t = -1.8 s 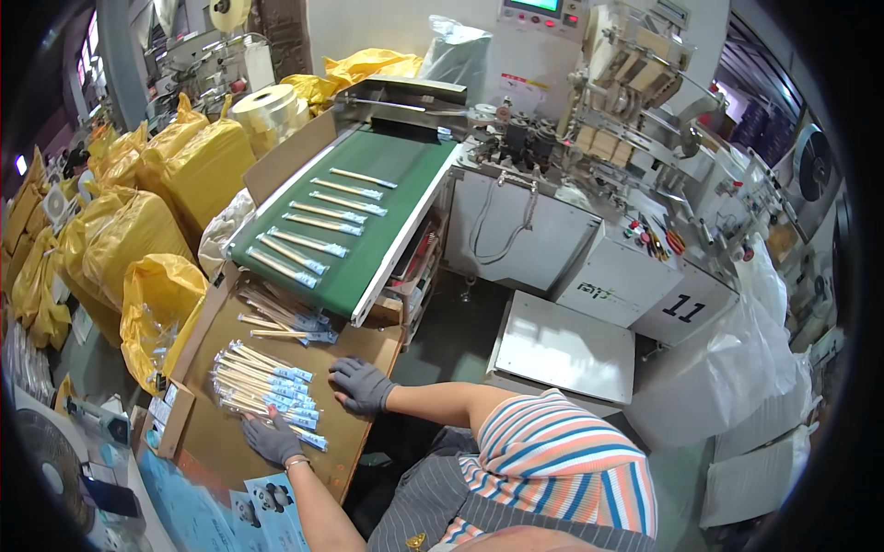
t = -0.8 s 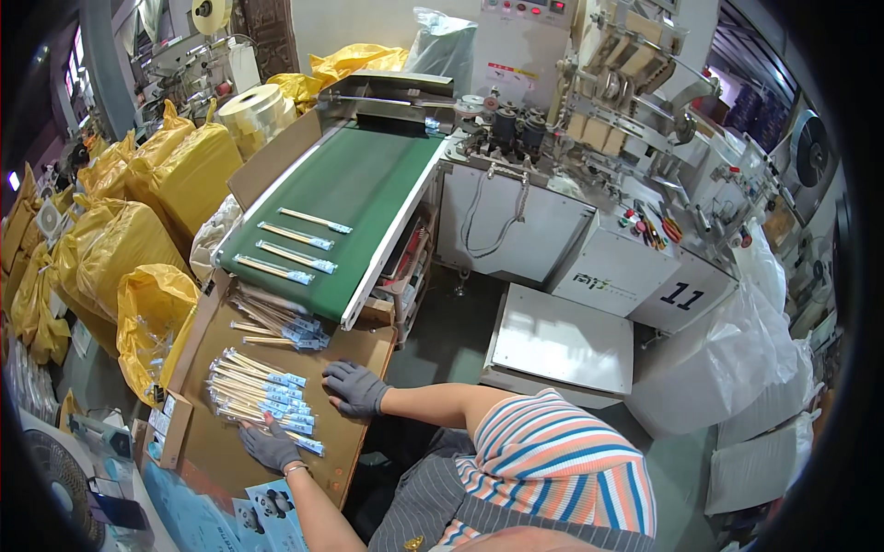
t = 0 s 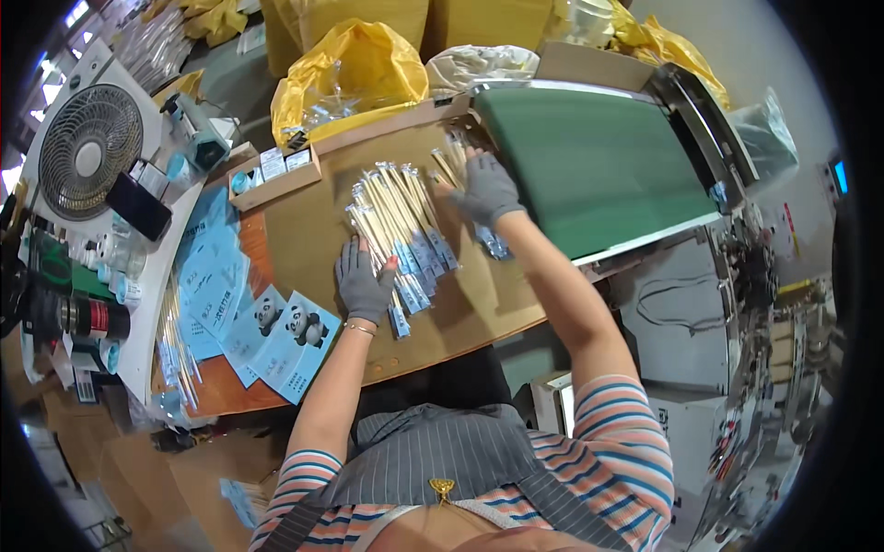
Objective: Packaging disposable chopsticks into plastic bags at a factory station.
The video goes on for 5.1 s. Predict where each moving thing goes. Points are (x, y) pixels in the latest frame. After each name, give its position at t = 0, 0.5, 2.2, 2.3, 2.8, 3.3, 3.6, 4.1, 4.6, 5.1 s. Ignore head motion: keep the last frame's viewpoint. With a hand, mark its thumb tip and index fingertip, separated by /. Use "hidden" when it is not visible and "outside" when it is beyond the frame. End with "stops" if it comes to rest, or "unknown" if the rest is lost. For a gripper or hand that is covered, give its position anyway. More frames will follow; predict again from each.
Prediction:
bundle of wrapped chopsticks: (401, 237) (413, 248) (408, 411) (387, 414) (413, 404) (418, 287) (441, 342) (216, 514) (263, 478) hidden
blue panda plastic bag: (262, 315) (262, 315) (304, 338) (281, 326) (391, 383) (423, 280) (441, 339) (225, 518) (263, 478) hidden
left hand: (395, 258)/(364, 236) (401, 219)/(401, 219) (363, 373)/(356, 362) (355, 382)/(345, 379) (395, 412)/(387, 424) (365, 314)/(339, 308) (338, 387)/(367, 372) (217, 542)/(216, 518) (248, 523)/(243, 525) outside
right hand: (454, 180)/(488, 148) (400, 220)/(398, 217) (353, 362)/(346, 356) (342, 355)/(333, 348) (430, 396)/(447, 392) (468, 267)/(477, 263) (406, 362)/(398, 357) (316, 514)/(311, 494) (408, 341)/(399, 334) (392, 351)/(393, 318)

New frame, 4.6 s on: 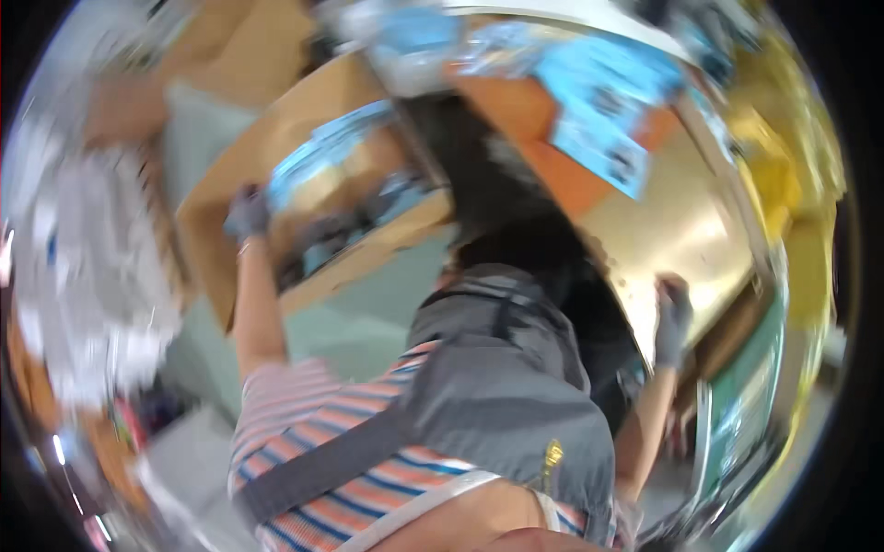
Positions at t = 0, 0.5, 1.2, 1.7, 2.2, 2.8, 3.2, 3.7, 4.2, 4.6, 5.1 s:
bundle of wrapped chopsticks: hidden hidden (708, 282) (708, 282) (708, 282) (708, 282) (708, 282) (708, 282) (708, 282) (683, 244) (705, 251)
left hand: (264, 188)/(255, 184) (784, 447)/(754, 476) unknown
right hand: (660, 290)/(661, 280) (616, 271)/(643, 260) (609, 264)/(639, 257) (609, 259)/(638, 251) (604, 258)/(634, 250) (606, 257)/(633, 248) (608, 260)/(635, 250) (605, 266)/(633, 254) (697, 248)/(727, 258) (699, 250)/(705, 257) (622, 293)/(625, 290)

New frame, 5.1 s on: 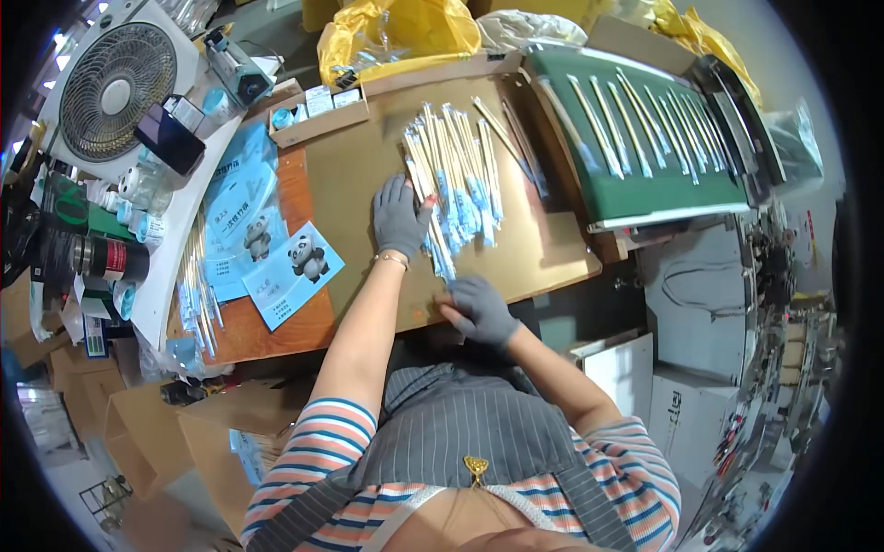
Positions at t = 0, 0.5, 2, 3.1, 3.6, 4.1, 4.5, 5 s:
bundle of wrapped chopsticks: (450, 182) (450, 182) (450, 182) (450, 182) (463, 171) (426, 183) (432, 222) (459, 374)
left hand: (432, 199)/(410, 180) (434, 200)/(410, 179) (405, 195)/(384, 173) (427, 207)/(406, 182) (421, 172)/(409, 172) (436, 164)/(424, 154) (456, 256)/(437, 199) (336, 309)/(325, 292)
right hand: (446, 311)/(446, 302) (525, 270)/(530, 256) (503, 271)/(510, 249) (666, 134)/(683, 142) (507, 119)/(536, 117) (439, 163)/(433, 158) (419, 245)/(426, 165) (429, 302)/(423, 296)

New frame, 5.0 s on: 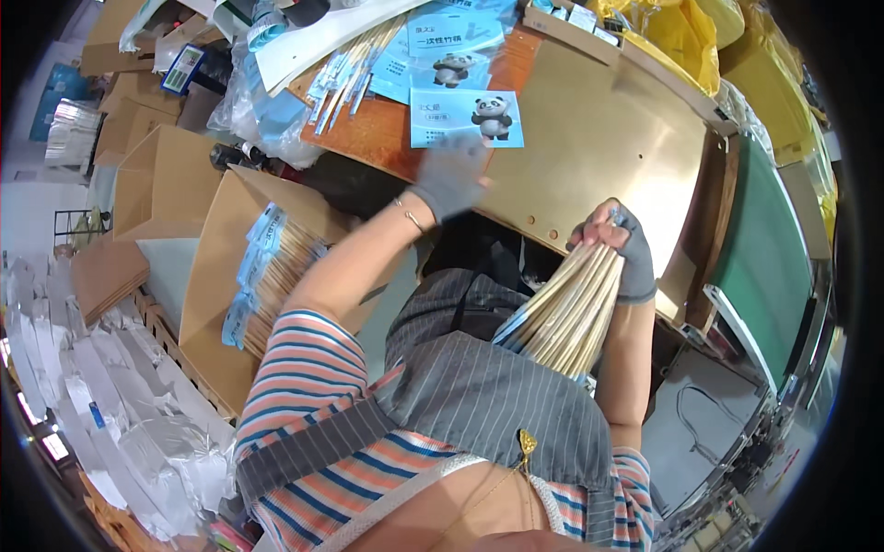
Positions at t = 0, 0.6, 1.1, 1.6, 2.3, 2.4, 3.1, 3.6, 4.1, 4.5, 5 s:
bundle of wrapped chopsticks: (569, 306) (565, 308) (552, 295) (557, 297) (668, 177) (656, 174) (251, 264) (284, 238) (284, 238) hidden hidden
blue panda plastic bag: (457, 75) (457, 75) (493, 136) (542, 139) (674, 190) (646, 176) (259, 276) (284, 238) (284, 238) hidden hidden
stack of blue panda plastic bags: hidden hidden hidden hidden hidden hidden (260, 102) (260, 102) (283, 92) (256, 107) (152, 187)
left hand: (485, 175)/(484, 155) (446, 141)/(446, 132) (533, 179)/(522, 177) (562, 262)/(551, 250) (691, 140)/(652, 121) (626, 147)/(599, 131) (223, 314)/(239, 288) (220, 159)/(218, 153) (279, 115)/(267, 134) (233, 97)/(228, 100) (85, 102)/(83, 94)
right hand: (605, 226)/(597, 220) (606, 230)/(597, 216) (579, 212)/(560, 182) (599, 227)/(570, 215) (747, 198)/(744, 191) (732, 187)/(727, 182) (292, 341)/(249, 320) (478, 195)/(480, 160) (471, 211)/(491, 172) (472, 206)/(484, 167) (403, 156)/(350, 214)

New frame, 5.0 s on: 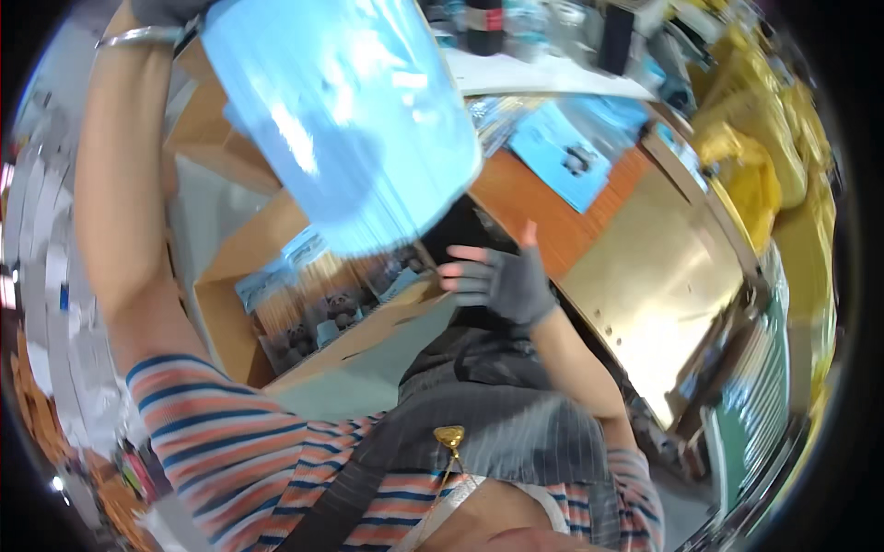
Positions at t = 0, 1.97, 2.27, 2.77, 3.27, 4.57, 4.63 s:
stack of blue panda plastic bags: (345, 117) (574, 280) (580, 286) (601, 280) (591, 289) (593, 291) (595, 296)
left hand: outside (539, 278)/(529, 275) (558, 282)/(531, 282) (580, 268)/(566, 273) (564, 301)/(551, 297) (536, 302)/(544, 297) (528, 318)/(539, 298)
right hand: (543, 224)/(469, 249) (651, 420)/(654, 408) (559, 317)/(564, 313) (567, 485)/(568, 481) (824, 303)/(834, 302) (557, 336)/(565, 317) (558, 354)/(564, 333)

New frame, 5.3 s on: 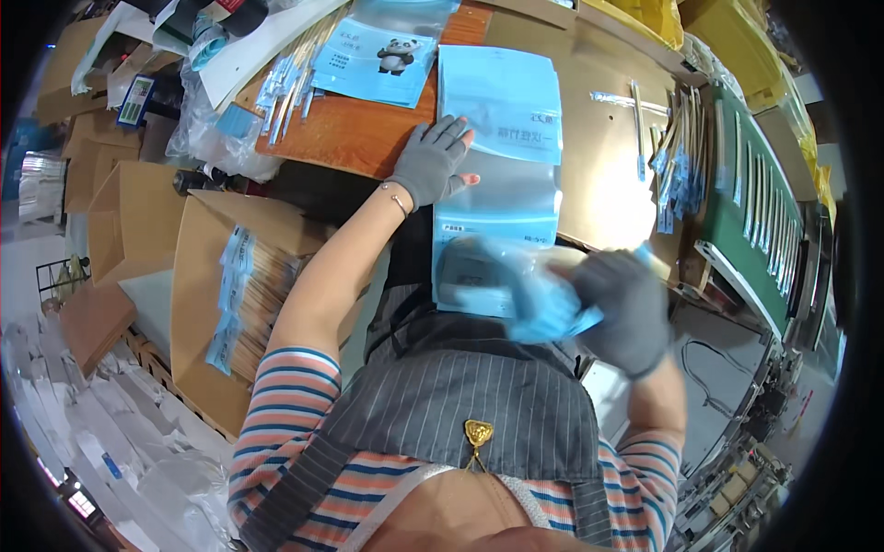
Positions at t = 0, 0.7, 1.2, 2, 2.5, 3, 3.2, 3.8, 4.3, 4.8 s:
stack of blue panda plastic bags: (497, 182) (509, 175) (505, 175) (503, 151) (509, 162) (506, 173) (514, 183) (501, 223) (417, 92) (380, 58)
left hand: (473, 177)/(467, 132) (434, 191)/(427, 187) (459, 202)/(477, 206) (543, 180)/(545, 173) (517, 227)/(523, 213) (435, 185)/(427, 186) (460, 185)/(471, 198) (462, 231)/(466, 221) (359, 90)/(367, 98) (336, 73)/(326, 68)
right hand: (573, 298)/(564, 268) (546, 215)/(530, 181) (539, 218)/(532, 194) (472, 230)/(470, 211) (478, 250)/(476, 242) (585, 243)/(565, 250) (545, 234)/(533, 232) (590, 184)/(562, 181) (492, 53)/(488, 42) (434, 15)/(439, 9)

